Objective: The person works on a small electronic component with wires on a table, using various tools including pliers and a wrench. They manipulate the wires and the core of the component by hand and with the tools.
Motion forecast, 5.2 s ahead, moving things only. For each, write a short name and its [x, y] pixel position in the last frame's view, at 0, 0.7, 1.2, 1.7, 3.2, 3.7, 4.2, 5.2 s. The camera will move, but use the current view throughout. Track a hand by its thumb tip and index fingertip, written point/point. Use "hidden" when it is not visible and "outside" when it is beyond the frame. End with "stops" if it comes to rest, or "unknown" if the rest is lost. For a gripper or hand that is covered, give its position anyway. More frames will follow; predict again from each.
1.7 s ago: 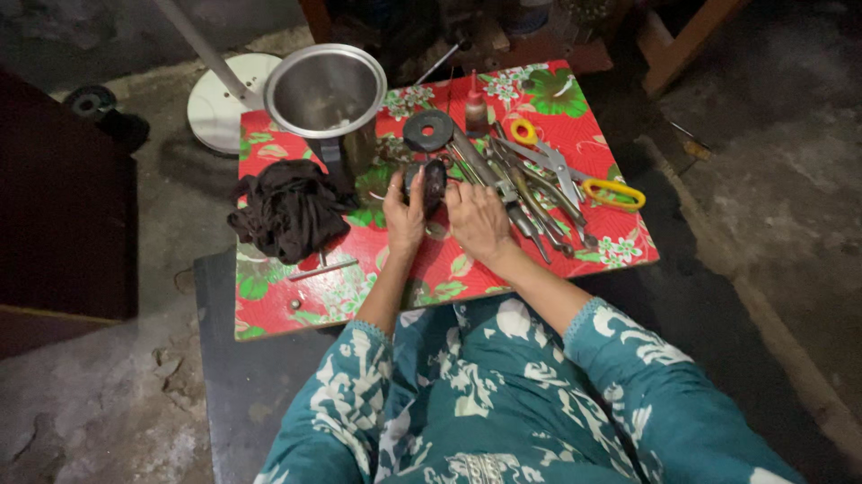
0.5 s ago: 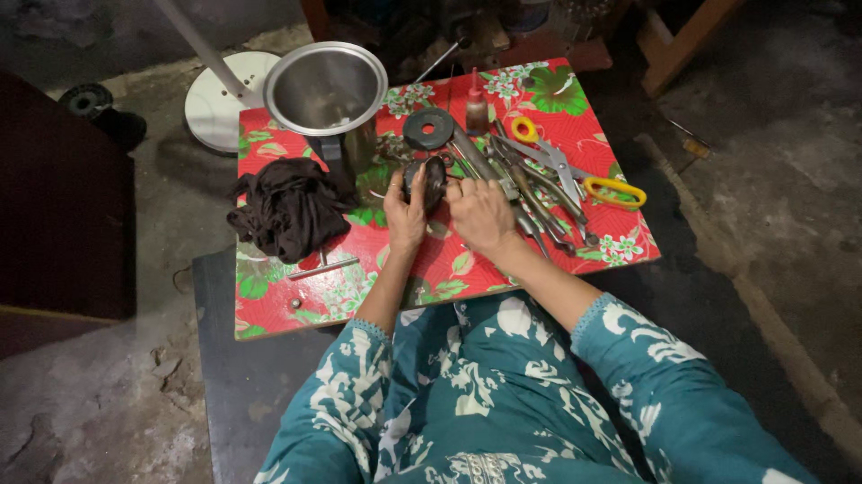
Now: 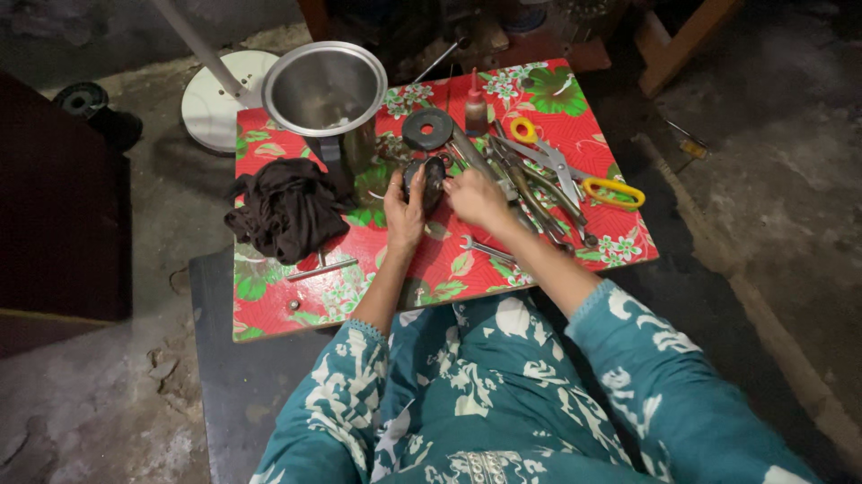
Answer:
right hand: [442, 181]/[454, 190] [452, 198]/[452, 186] [452, 198]/[453, 185] [440, 178]/[449, 198] [443, 177]/[448, 194] [448, 192]/[450, 190] [447, 179]/[453, 188] [450, 195]/[450, 189]

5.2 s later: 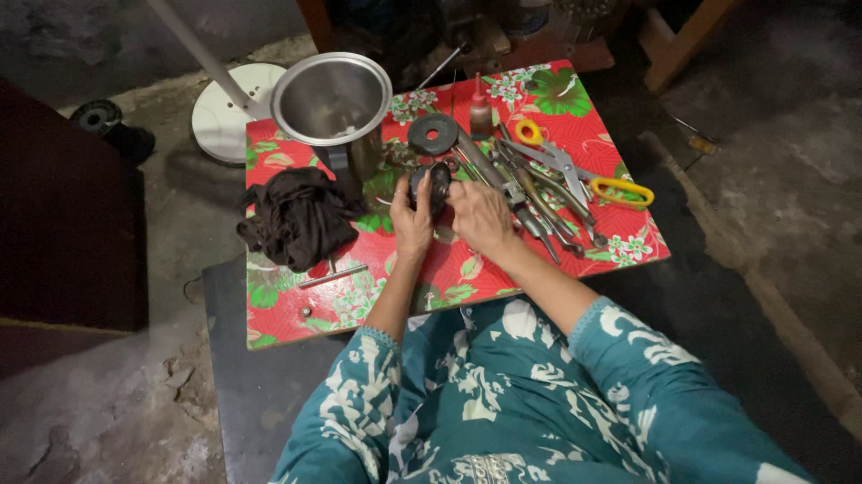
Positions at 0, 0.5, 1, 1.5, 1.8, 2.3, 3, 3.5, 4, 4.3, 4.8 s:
right hand: [455, 203]/[456, 197] [446, 188]/[450, 203] [452, 203]/[459, 200] [451, 197]/[455, 199] [444, 184]/[454, 200] [447, 202]/[460, 186] [449, 194]/[454, 196] [444, 188]/[457, 204] [458, 207]/[458, 188] [452, 197]/[455, 196] [445, 184]/[449, 206]

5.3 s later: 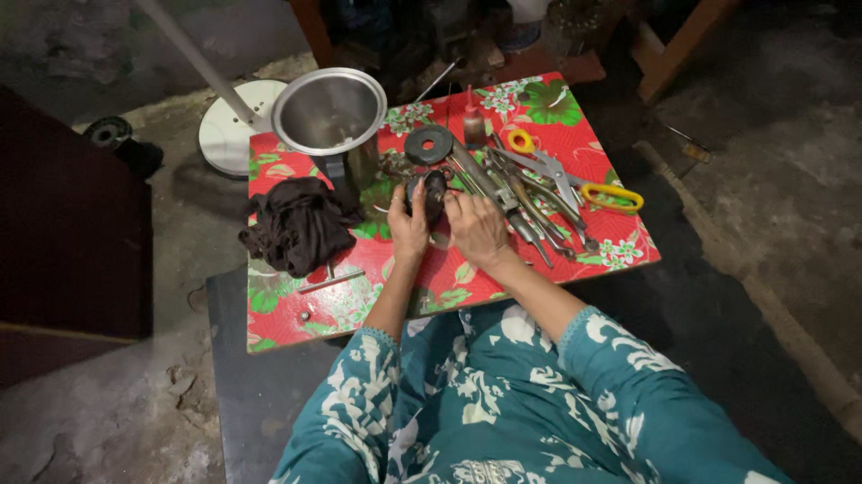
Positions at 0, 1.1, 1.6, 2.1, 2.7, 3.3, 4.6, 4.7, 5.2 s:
round black and metal component: [427, 194] [426, 194] [433, 196] [439, 199] [458, 190] [450, 189] [442, 201] [444, 200] [432, 191]
thin metal hand tool: hidden [443, 197] [449, 200] [469, 210] hidden hidden hidden hidden [480, 194]
left hand: [419, 186]/[418, 183] [416, 187]/[419, 181] [428, 189]/[425, 189] [415, 187]/[414, 195] [420, 177]/[444, 191] [412, 174]/[428, 181] [424, 196]/[407, 190] stops
right hand: [452, 215]/[450, 193] [440, 196]/[446, 214] [450, 200]/[456, 205] [469, 213]/[478, 218] [469, 227]/[475, 234] [465, 227]/[475, 230] [472, 207]/[481, 203] [473, 209]/[482, 204] [476, 201]/[481, 188]

